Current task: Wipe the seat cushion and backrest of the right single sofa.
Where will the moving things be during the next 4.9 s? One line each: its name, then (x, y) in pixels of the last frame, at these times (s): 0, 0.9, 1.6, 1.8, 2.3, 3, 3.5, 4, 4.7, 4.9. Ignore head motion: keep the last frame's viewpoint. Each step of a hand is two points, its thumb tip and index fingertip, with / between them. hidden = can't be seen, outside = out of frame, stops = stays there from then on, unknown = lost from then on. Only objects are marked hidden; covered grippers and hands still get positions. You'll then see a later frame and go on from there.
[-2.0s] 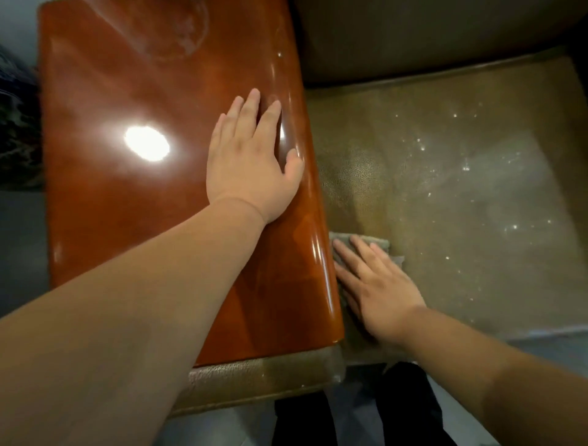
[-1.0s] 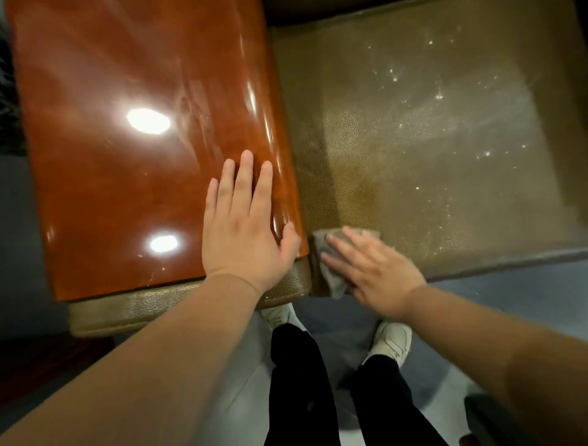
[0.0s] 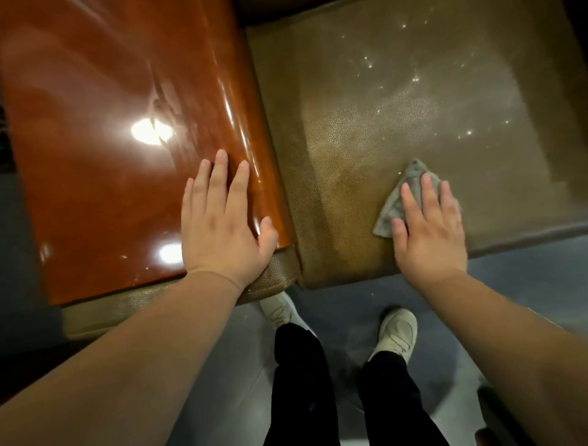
small gray cleaning cloth: (412, 199) (412, 157) (317, 184) (427, 102) (397, 84) (374, 58) (394, 32) (410, 7) (332, 13) (335, 9)
left hand: (264, 214)/(236, 159) (274, 220)/(249, 163) (279, 178)/(265, 129) (292, 125)/(281, 93) (286, 130)/(267, 93) (284, 128)/(255, 81) (290, 84)/(286, 79) (277, 26)/(267, 36) (271, 26)/(249, 3) (272, 28)/(249, 5)
right hand: (394, 218)/(407, 185) (391, 170)/(414, 142) (316, 207)/(302, 179) (406, 107)/(430, 86) (365, 99)/(383, 76) (367, 69)/(367, 52) (379, 47)/(392, 24) (384, 18)/(410, 6) (322, 22)/(325, 8) (309, 17)/(325, 0)

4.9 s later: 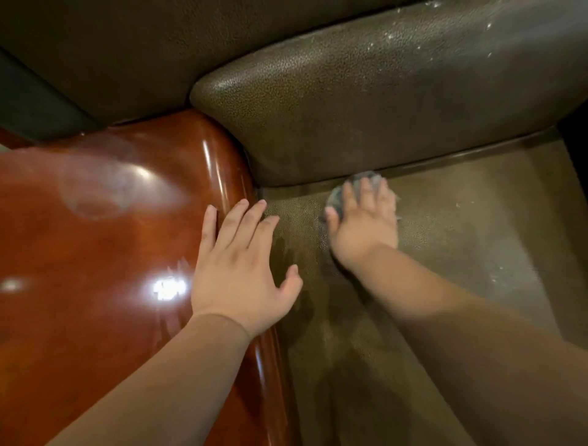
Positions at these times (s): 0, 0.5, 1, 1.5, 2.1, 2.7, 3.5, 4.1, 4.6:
small gray cleaning cloth: (358, 198) (334, 207) (360, 228) (445, 201) (535, 158) (523, 188) (558, 182) (507, 267) (526, 211)
left hand: (295, 265)/(270, 219) (298, 261)/(271, 215) (295, 251)/(269, 207) (409, 202)/(388, 180) (406, 207)/(386, 180) (406, 207)/(387, 180) (409, 206)/(387, 179) (422, 215)/(404, 184) (438, 254)/(423, 213)
right hand: (331, 207)/(347, 180) (312, 217)/(319, 190) (344, 252)/(341, 216) (437, 221)/(416, 195) (527, 157)/(533, 142) (487, 199)/(513, 172) (533, 183)/(555, 171) (499, 296)/(483, 259) (531, 223)/(517, 197)

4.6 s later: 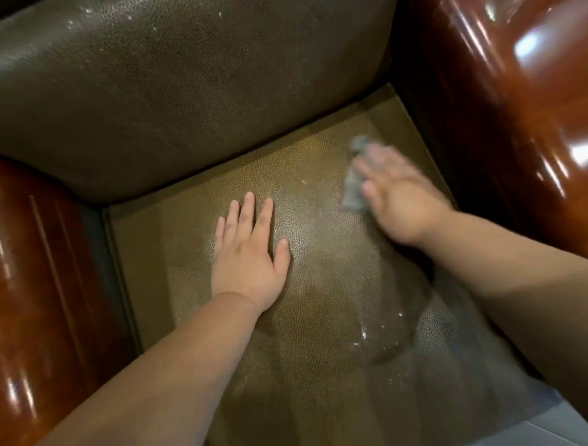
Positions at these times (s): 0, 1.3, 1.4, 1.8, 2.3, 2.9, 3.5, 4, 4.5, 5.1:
small gray cleaning cloth: (364, 173) (382, 353) (471, 311) (457, 354) (511, 398) (445, 429) (458, 420) (432, 361) (372, 298) (347, 159)
left hand: (283, 237)/(267, 197) (310, 294)/(312, 249) (311, 294)/(312, 251) (345, 308)/(331, 252) (346, 374)/(368, 323) (326, 372)/(345, 325) (380, 361)/(386, 307) (366, 351)/(371, 298) (209, 285)/(196, 243) (199, 274)/(178, 238)
right hand: (363, 184)/(360, 161) (373, 391)/(372, 338) (456, 323)/(469, 283) (445, 376)/(452, 324) (474, 409)/(498, 367) (403, 439)/(438, 402) (430, 444)/(453, 399) (421, 381)/(426, 332) (363, 320)/(363, 273) (326, 175)/(348, 144)

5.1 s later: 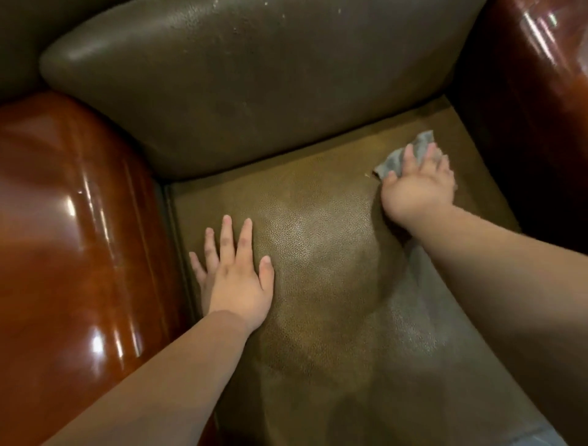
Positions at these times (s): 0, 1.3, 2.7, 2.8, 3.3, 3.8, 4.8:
small gray cleaning cloth: (409, 158) (402, 115) hidden hidden hidden hidden hidden
left hand: (263, 253)/(244, 217) (193, 232)/(180, 202) unknown
right hand: (389, 171)/(409, 145) (434, 84)/(419, 135) unknown

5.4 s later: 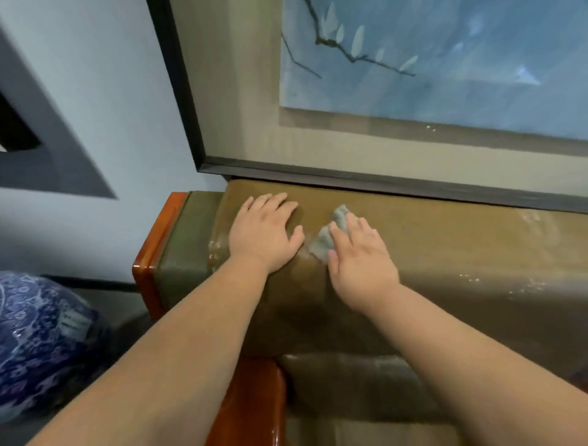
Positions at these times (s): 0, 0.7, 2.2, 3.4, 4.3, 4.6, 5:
small gray cleaning cloth: (333, 235) (371, 208) (351, 244) (445, 233) (423, 219) (534, 236) (583, 265)
left hand: (301, 226)/(295, 203) (294, 225)/(284, 205) (294, 228)/(288, 210) (394, 237)/(380, 214) (392, 238)/(378, 215) (394, 239)/(379, 217) (492, 241)/(468, 219)
right hand: (329, 250)/(331, 220) (370, 214)/(374, 201) (358, 266)/(349, 240) (440, 239)/(435, 220) (420, 232)/(409, 215) (526, 242)/(526, 233) outside/(587, 244)

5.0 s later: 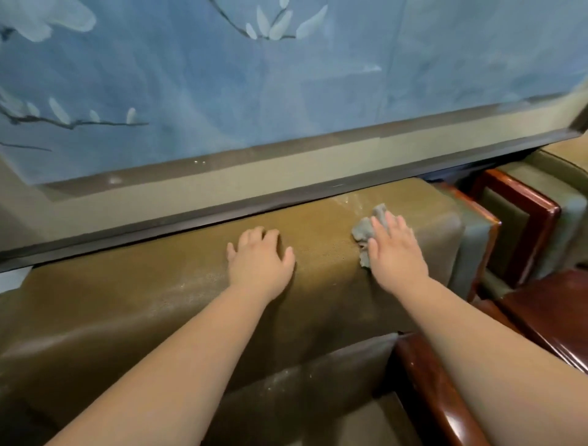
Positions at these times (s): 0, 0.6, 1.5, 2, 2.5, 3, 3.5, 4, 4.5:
small gray cleaning cloth: (371, 235) (353, 224) (334, 208) (370, 197) (401, 217) (445, 224) (447, 249) (446, 260) (431, 282)
left hand: (291, 243)/(276, 227) (314, 244)/(299, 222) (314, 245)/(299, 223) (315, 245)/(299, 223) (315, 244)/(299, 222) (316, 244)/(300, 222) (346, 237)/(329, 213) (399, 238)/(399, 208) (397, 238)/(398, 208)
right hand: (370, 236)/(373, 215) (343, 235)/(341, 219) (328, 217)/(322, 205) (369, 206)/(365, 193) (399, 230)/(403, 211) (438, 223)/(457, 213) (433, 246)/(463, 244) (437, 257)/(457, 261) (422, 277)/(441, 282)

